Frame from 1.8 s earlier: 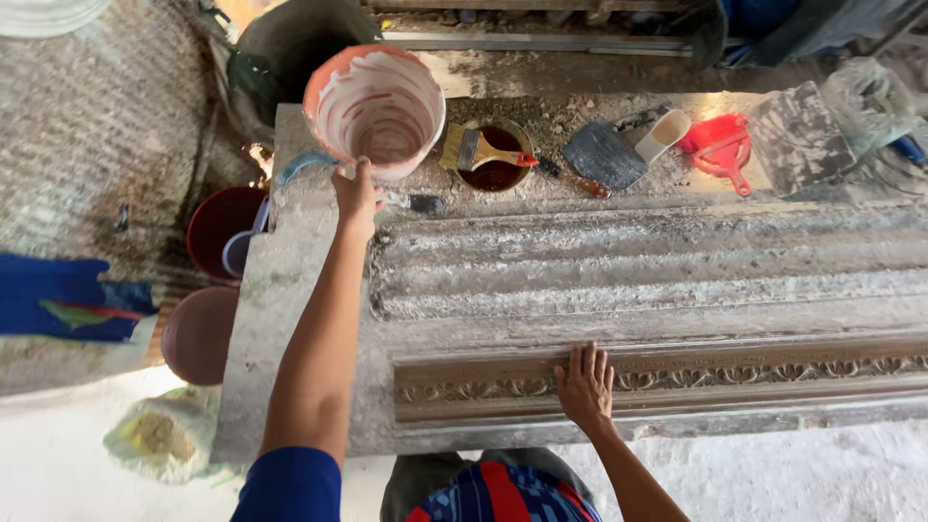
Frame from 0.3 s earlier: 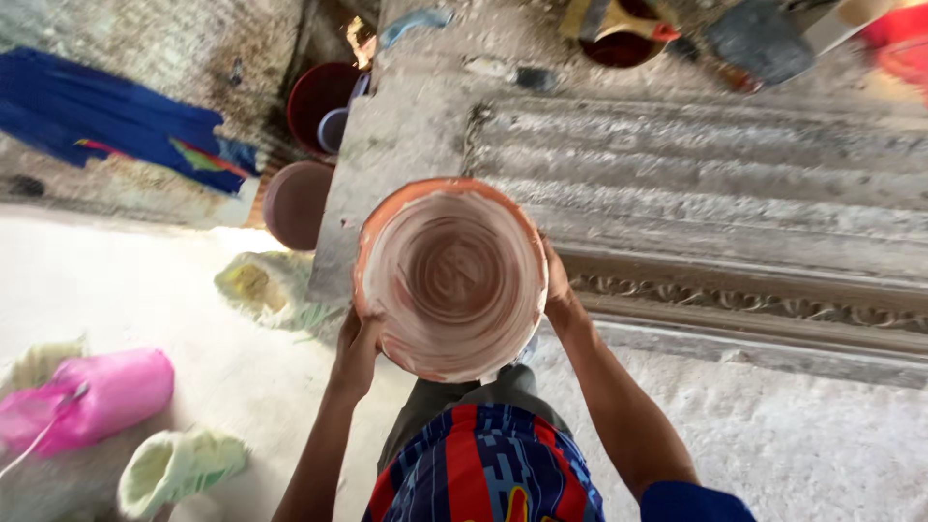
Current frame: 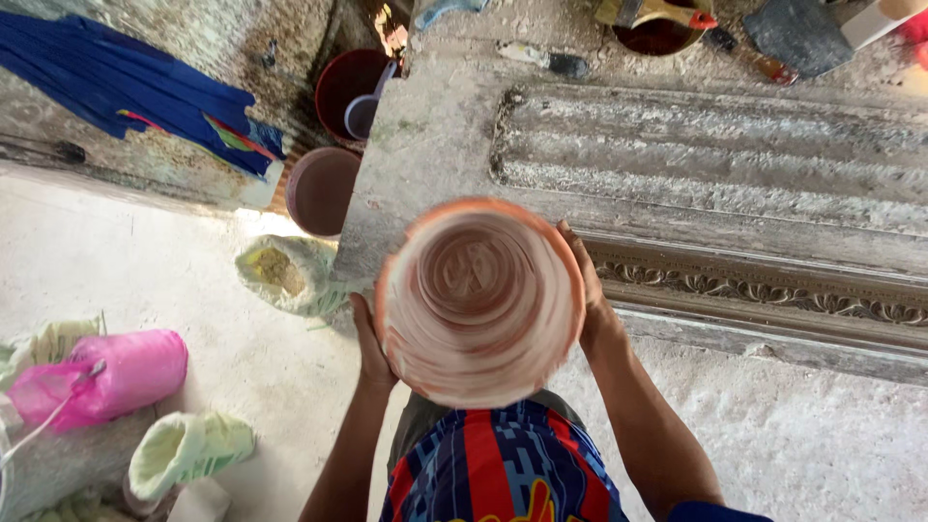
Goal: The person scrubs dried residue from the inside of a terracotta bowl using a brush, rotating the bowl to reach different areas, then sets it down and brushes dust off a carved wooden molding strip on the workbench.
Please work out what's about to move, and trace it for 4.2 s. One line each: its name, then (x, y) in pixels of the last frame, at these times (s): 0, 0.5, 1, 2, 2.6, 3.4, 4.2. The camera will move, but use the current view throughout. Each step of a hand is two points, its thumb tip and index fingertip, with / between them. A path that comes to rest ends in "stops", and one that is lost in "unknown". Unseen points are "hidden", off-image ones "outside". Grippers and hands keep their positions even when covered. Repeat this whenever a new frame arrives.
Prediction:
orange plastic bucket with plaster residue: (480, 302) (460, 286) (442, 291) (460, 267) (469, 276) (455, 275) (458, 260)
left hand: (354, 300)/(399, 277) (394, 251)/(422, 243) (403, 250)/(417, 231) (359, 236)/(396, 211) (342, 216)/(400, 213) (310, 247)/(369, 223) (389, 281)/(384, 252)
right hand: (569, 231)/(530, 235) (538, 239)/(521, 227) (514, 274)/(495, 247) (506, 257)/(461, 244) (513, 267)/(472, 250) (537, 239)/(492, 225) (508, 265)/(470, 247)

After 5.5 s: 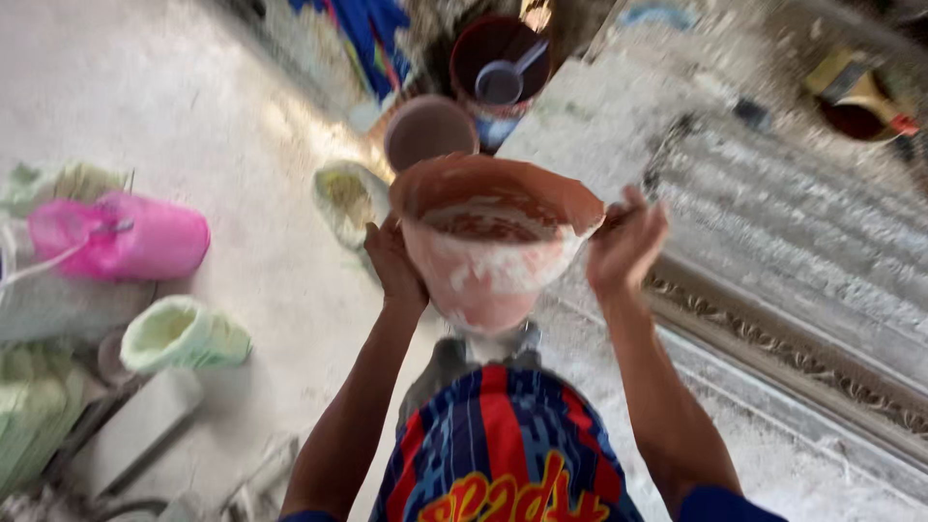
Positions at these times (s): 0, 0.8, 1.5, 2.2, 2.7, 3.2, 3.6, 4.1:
orange plastic bucket with plaster residue: (490, 239) (460, 246) (485, 212) (450, 272) (360, 184) (337, 173) (343, 179) (345, 176)
left hand: (381, 219)/(423, 209) (378, 253)/(415, 230) (372, 214)/(396, 200) (384, 274)/(359, 243) (297, 174)/(308, 187) (273, 179)/(313, 194) (280, 210)/(325, 214) (275, 199)/(313, 191)
right hand: (657, 213)/(616, 191) (553, 229)/(498, 213) (604, 187)/(555, 167) (498, 219)/(462, 251) (392, 153)/(388, 190) (355, 123)/(382, 127) (275, 149)/(294, 72) (322, 136)/(347, 86)

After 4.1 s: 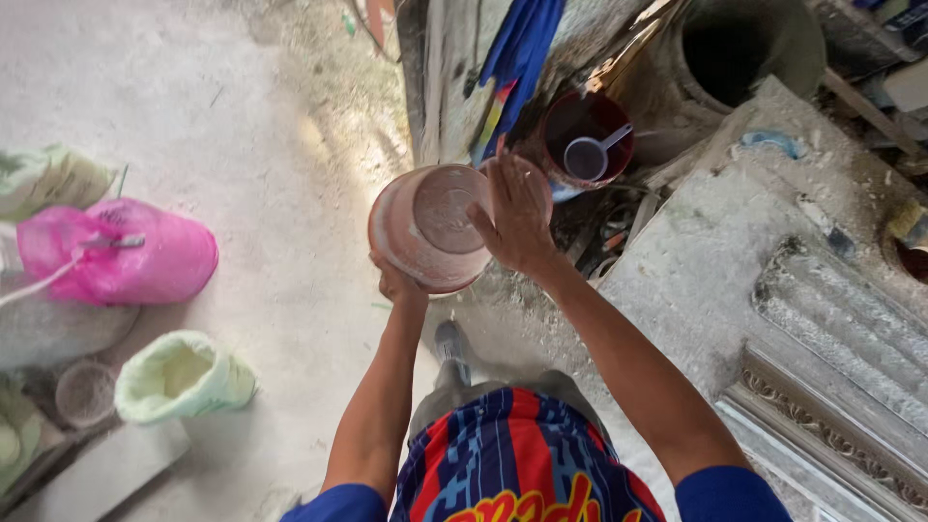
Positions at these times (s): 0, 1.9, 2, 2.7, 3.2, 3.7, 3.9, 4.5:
orange plastic bucket with plaster residue: (432, 228) (566, 289) (565, 293) (575, 273) (620, 278) stops
small scraper with dark blade and white handle: (812, 225) (812, 225) (812, 225) (783, 243) (683, 356) (650, 334) (615, 338) (614, 339)
left hand: (362, 245)/(389, 236) (540, 321)/(530, 311) (537, 329)/(531, 317) (551, 316)/(535, 299) (581, 303)/(574, 260) (580, 315)/(569, 266) (581, 311)/(576, 261) (578, 311)/(572, 255)
right hand: (471, 207)/(493, 157) (673, 293)/(650, 292) (702, 263)/(679, 271) (729, 220)/(740, 227) (632, 384)/(653, 363) (598, 346)/(606, 339) (584, 344)/(578, 332) (578, 337)/(569, 338)

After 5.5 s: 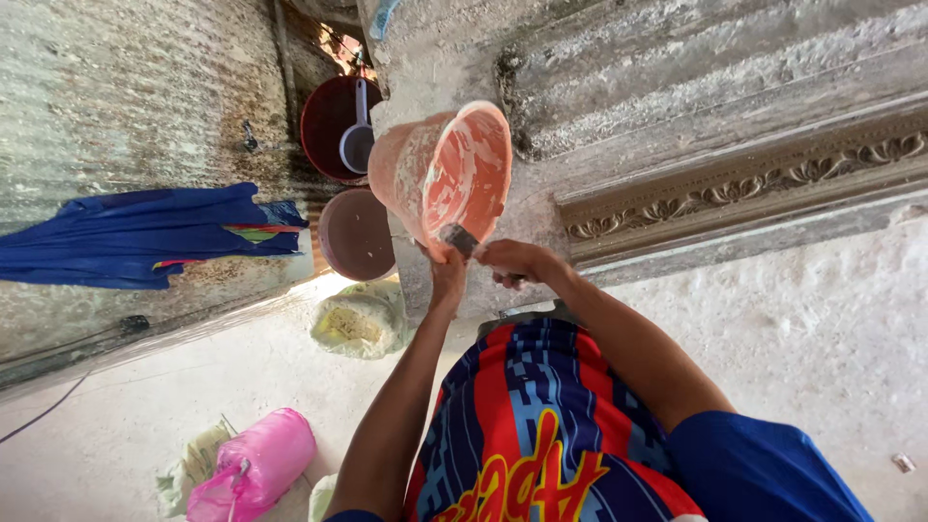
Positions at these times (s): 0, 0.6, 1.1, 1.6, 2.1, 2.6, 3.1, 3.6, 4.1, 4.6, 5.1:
orange plastic bucket with plaster residue: (442, 177) (444, 183) (445, 197) (450, 190) (450, 186) (452, 183) (462, 167) (459, 185) stops
small scraper with dark blade and white handle: (474, 249) (485, 234) (496, 213) (482, 246) (485, 247) (482, 245) (515, 202) (525, 169) (494, 226) (485, 240) (495, 209)
left hand: (457, 237)/(449, 235) (445, 252)/(408, 231) (435, 261)/(389, 238) (444, 255)/(394, 224) (446, 255)/(394, 222) (444, 247)/(391, 211) (472, 230)/(476, 231) (450, 254)/(421, 241) (448, 254)/(404, 234) (448, 254)/(399, 235) (447, 249)/(395, 219)
right hand: (482, 252)/(485, 257) (489, 244)/(496, 251) (502, 229)/(507, 220) (495, 251)/(492, 248) (497, 255)/(499, 259) (498, 253)/(501, 259) (526, 220)/(532, 207) (532, 194)/(544, 178) (507, 237)/(513, 233) (493, 253)/(499, 257) (511, 231)/(508, 221)

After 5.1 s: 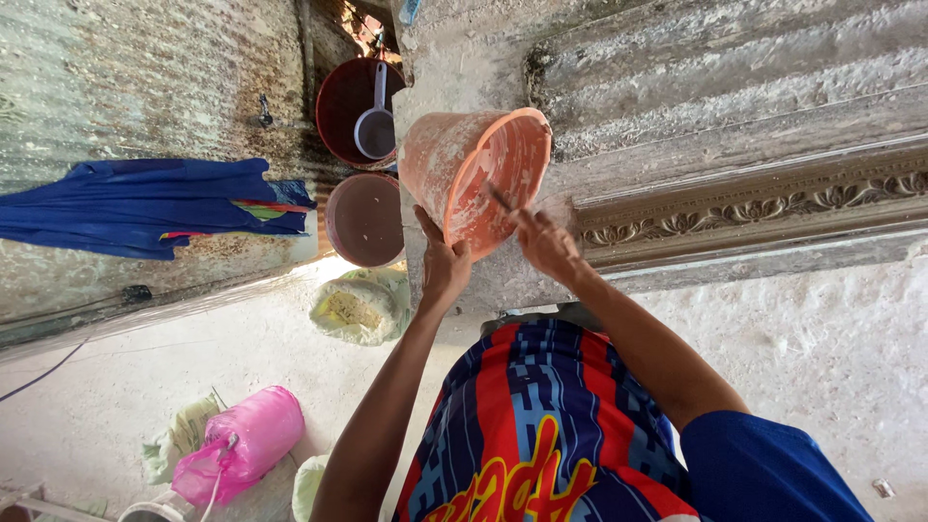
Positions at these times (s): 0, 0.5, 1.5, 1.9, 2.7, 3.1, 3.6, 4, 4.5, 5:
orange plastic bucket with plaster residue: (474, 177) (475, 182) (476, 179) (475, 182) (467, 167) (472, 177) (508, 183) (512, 170) (522, 173) (527, 165)
small scraper with dark blade and white handle: (509, 207) (518, 157) (469, 225) (514, 164) (476, 156) (466, 183) (497, 186) (506, 183) (513, 192) (519, 189)
left hand: (458, 243)/(407, 209) (452, 227)/(419, 171) (449, 221)/(424, 167) (450, 220)/(422, 164) (419, 197)/(394, 145) (409, 212)/(415, 214) (480, 247)/(472, 237) (452, 200)/(429, 180) (460, 204)/(440, 182) (483, 218)/(451, 202)
right hand: (522, 230)/(519, 220) (540, 178)/(529, 156) (473, 239)/(467, 233) (514, 203)/(512, 164) (484, 197)/(488, 160) (475, 205)/(479, 178) (495, 202)/(493, 171) (498, 198)/(495, 160) (501, 184)/(504, 169) (511, 199)/(505, 180)

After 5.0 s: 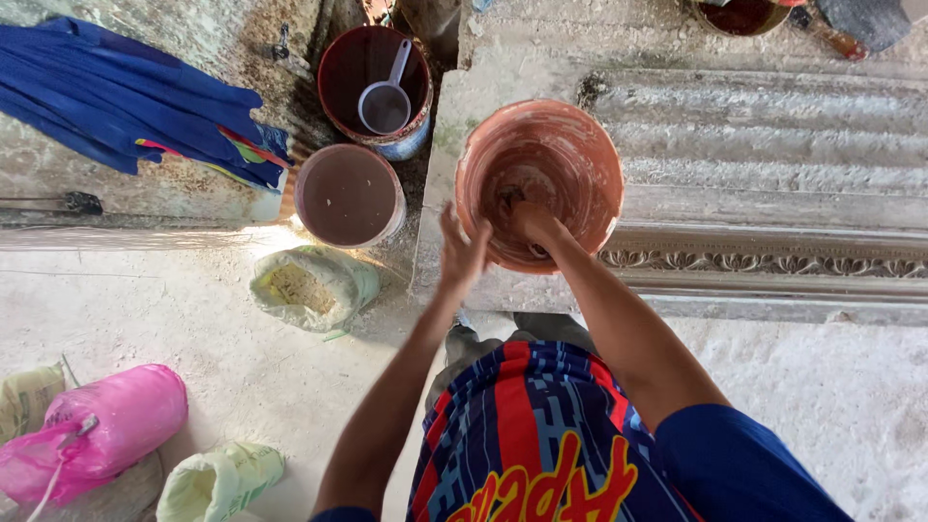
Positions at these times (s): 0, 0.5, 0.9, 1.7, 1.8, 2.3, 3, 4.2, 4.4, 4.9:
small scraper with dark blade and white handle: (515, 206) (517, 192) (515, 200) (519, 208) (520, 206) (532, 181) (530, 179) (521, 191) (501, 194) (521, 192)
left hand: (489, 224)/(454, 202) (497, 238)/(480, 213) (479, 181)/(466, 152) (478, 214)/(468, 195) (477, 216)/(467, 197) (478, 219)/(469, 202) (475, 194)/(462, 180) (473, 192)/(426, 182) (478, 222)/(451, 211) (464, 192)/(458, 185)
right hand: (507, 214)/(503, 195) (496, 196)/(504, 168) (499, 214)/(502, 204) (499, 210)/(507, 209) (498, 206)/(510, 202) (501, 185)/(521, 176) (516, 195)/(526, 186) (522, 199)/(523, 194) (509, 211)/(508, 207) (524, 194)/(521, 191)

